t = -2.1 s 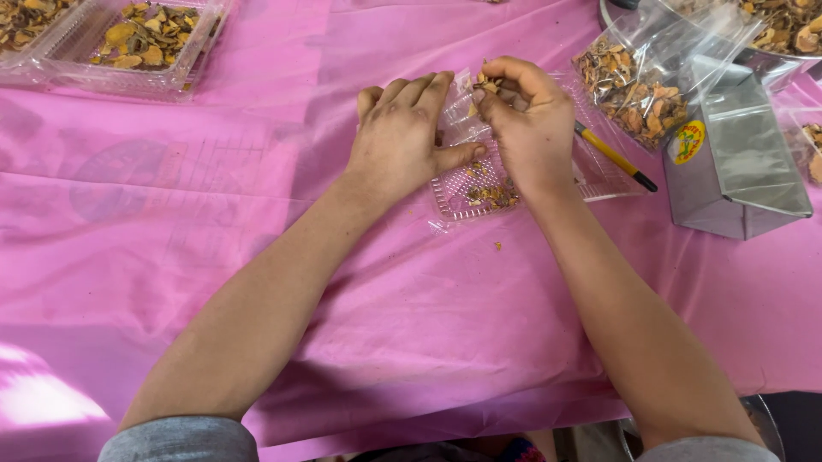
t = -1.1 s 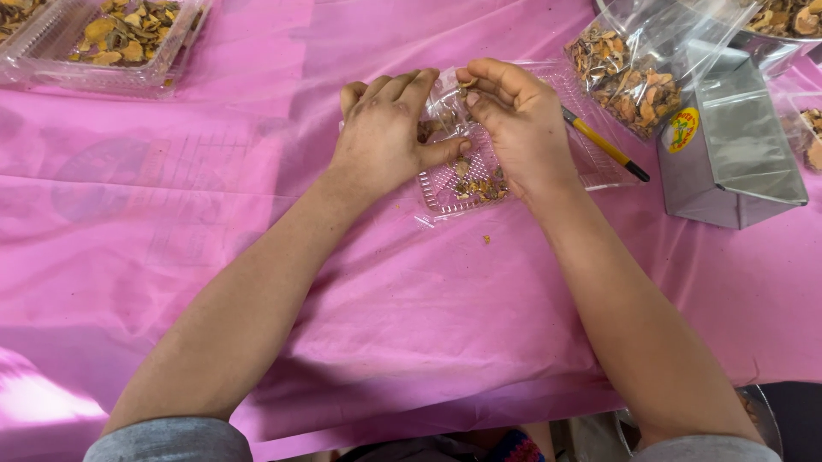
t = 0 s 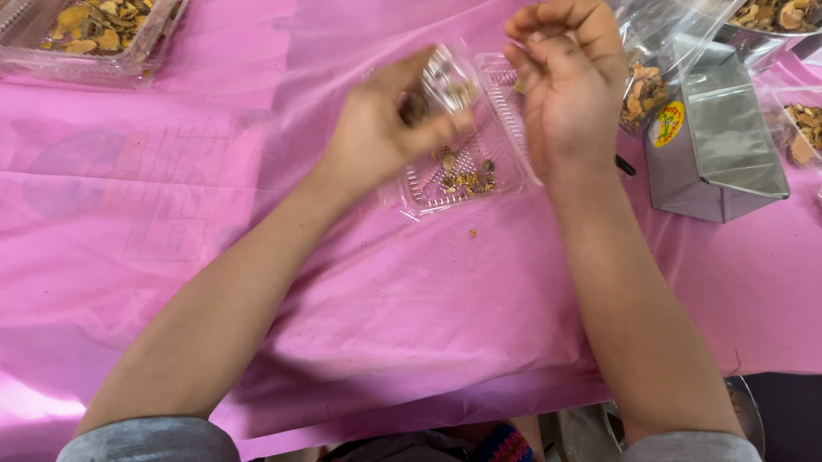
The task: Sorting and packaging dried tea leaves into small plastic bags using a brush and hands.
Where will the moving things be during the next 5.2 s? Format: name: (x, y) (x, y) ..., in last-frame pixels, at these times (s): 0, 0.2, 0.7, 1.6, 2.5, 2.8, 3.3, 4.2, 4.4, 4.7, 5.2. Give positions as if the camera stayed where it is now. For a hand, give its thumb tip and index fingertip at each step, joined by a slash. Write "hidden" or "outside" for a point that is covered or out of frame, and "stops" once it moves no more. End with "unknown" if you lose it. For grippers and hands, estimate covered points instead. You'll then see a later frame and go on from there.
small clear zip bag of dried tea leaves: (434, 96) (377, 75) (382, 112) (379, 76) (369, 57) (373, 53) (371, 56) (407, 86) (406, 80) (388, 93) (383, 116)
left hand: (464, 113)/(444, 51) (367, 14)/(405, 38) (418, 64)/(379, 98) (413, 67)/(394, 81) (401, 47)/(381, 59) (408, 57)/(391, 58) (400, 45)/(370, 81) (445, 114)/(421, 47) (443, 104)/(427, 51) (428, 77)/(400, 99) (424, 85)/(405, 107)
right hand: (529, 48)/(534, 23) (473, 141)/(460, 112) (449, 152)/(440, 150) (434, 146)/(428, 133) (447, 173)/(437, 154) (454, 182)/(445, 154) (466, 177)/(459, 173) (436, 57)/(426, 45) (435, 50)/(422, 39) (470, 39)/(461, 38) (441, 180)/(456, 171)

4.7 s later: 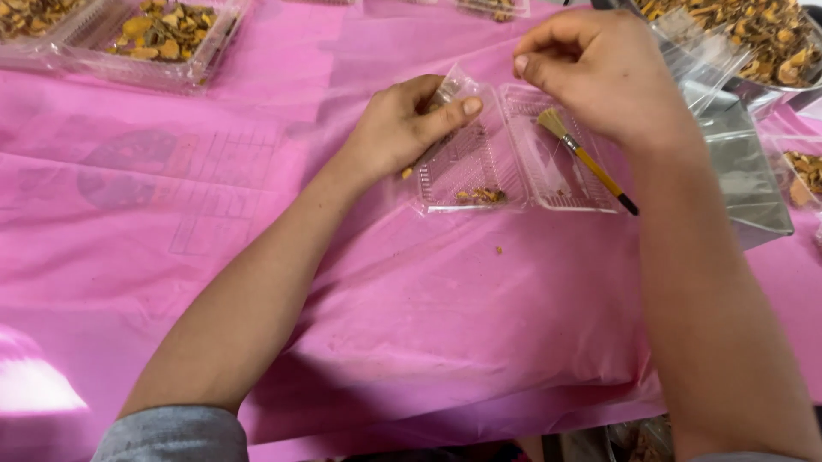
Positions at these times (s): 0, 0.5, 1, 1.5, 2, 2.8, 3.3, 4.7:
small clear zip bag of dried tea leaves: (437, 115) (428, 136) (434, 139) (427, 134) (427, 134) (413, 130) (450, 100) (438, 128)
left hand: (478, 103)/(445, 121) (473, 110)/(447, 129) (477, 111)/(455, 125) (472, 101)/(421, 128) (469, 102)/(429, 130) (457, 91)/(446, 111) (492, 133)/(462, 50) (456, 55)/(497, 95)
right hand: (517, 73)/(509, 71) (471, 199)/(484, 192) (472, 207)/(487, 188) (497, 201)/(496, 200) (501, 206)/(487, 196) (496, 159)/(489, 149) (477, 69)/(484, 43) (534, 23)/(473, 108)

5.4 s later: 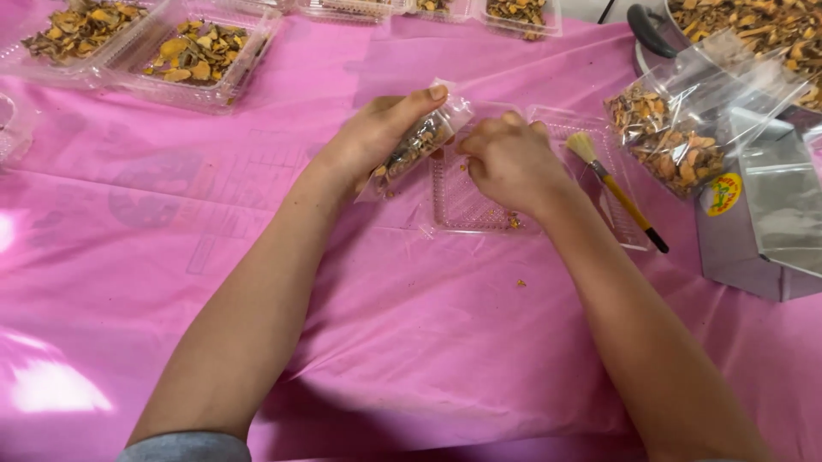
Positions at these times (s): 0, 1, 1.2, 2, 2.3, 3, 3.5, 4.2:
small clear zip bag of dried tea leaves: (414, 145) (419, 153) (422, 150) (424, 148) (442, 167) (432, 171) (431, 173) (425, 171)
left hand: (446, 90)/(441, 134) (460, 115)/(440, 150) (459, 115)/(437, 151) (452, 120)/(467, 125) (460, 155)/(487, 131) (469, 137)/(471, 163) stops
right hand: (480, 158)/(462, 159) (519, 227)/(515, 206) (517, 224)/(515, 212) (530, 135)/(524, 124) (483, 112)/(472, 109) (504, 234)/(532, 228) (531, 229)/(533, 226) (522, 222)/(530, 213)

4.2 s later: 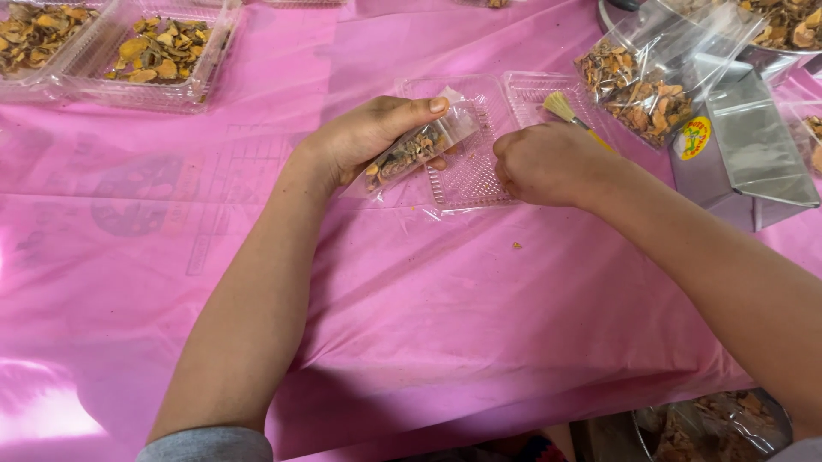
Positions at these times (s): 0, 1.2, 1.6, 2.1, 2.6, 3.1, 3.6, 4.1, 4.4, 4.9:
small clear zip bag of dried tea leaves: (415, 146) (422, 142) (692, 29) outside (629, 37) (619, 81) outside outside (651, 3) (652, 18)
left hand: (451, 102)/(453, 134) (402, 16)/(469, 39) (403, 42)/(437, 48) (409, 52)/(435, 62) (429, 76)/(441, 84) (672, 21)/(660, 29) outside outside outside outside
right hand: (511, 188)/(518, 179) (433, 65)/(496, 87) outside outside outside/(759, 18) outside outside outside outside outside

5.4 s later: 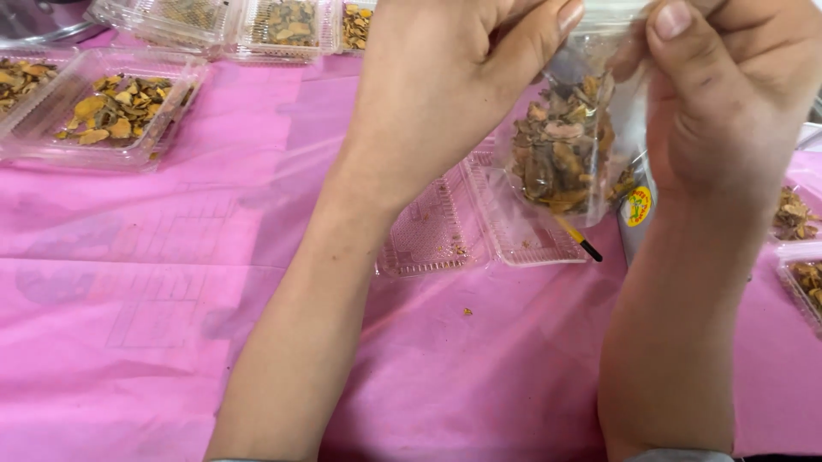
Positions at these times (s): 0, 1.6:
small clear zip bag of dried tea leaves: (565, 128) (520, 187)
left hand: (566, 1)/(479, 59) (589, 79)/(494, 111)
right hand: (659, 6)/(639, 44) (594, 110)/(591, 102)

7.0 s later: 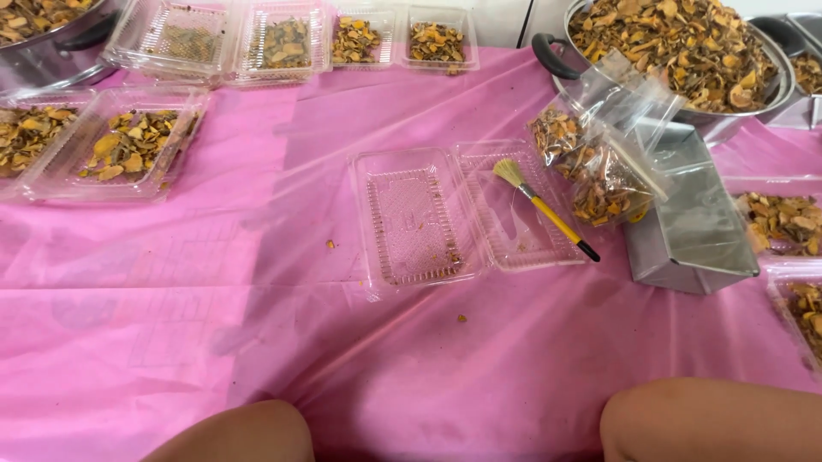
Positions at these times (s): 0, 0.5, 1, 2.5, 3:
clear plastic clamshell tray: (465, 213) (465, 213) (431, 205) (238, 35) (236, 35)
yellow-handled brush: (545, 209) (545, 209) (545, 209) (546, 187) (539, 192)

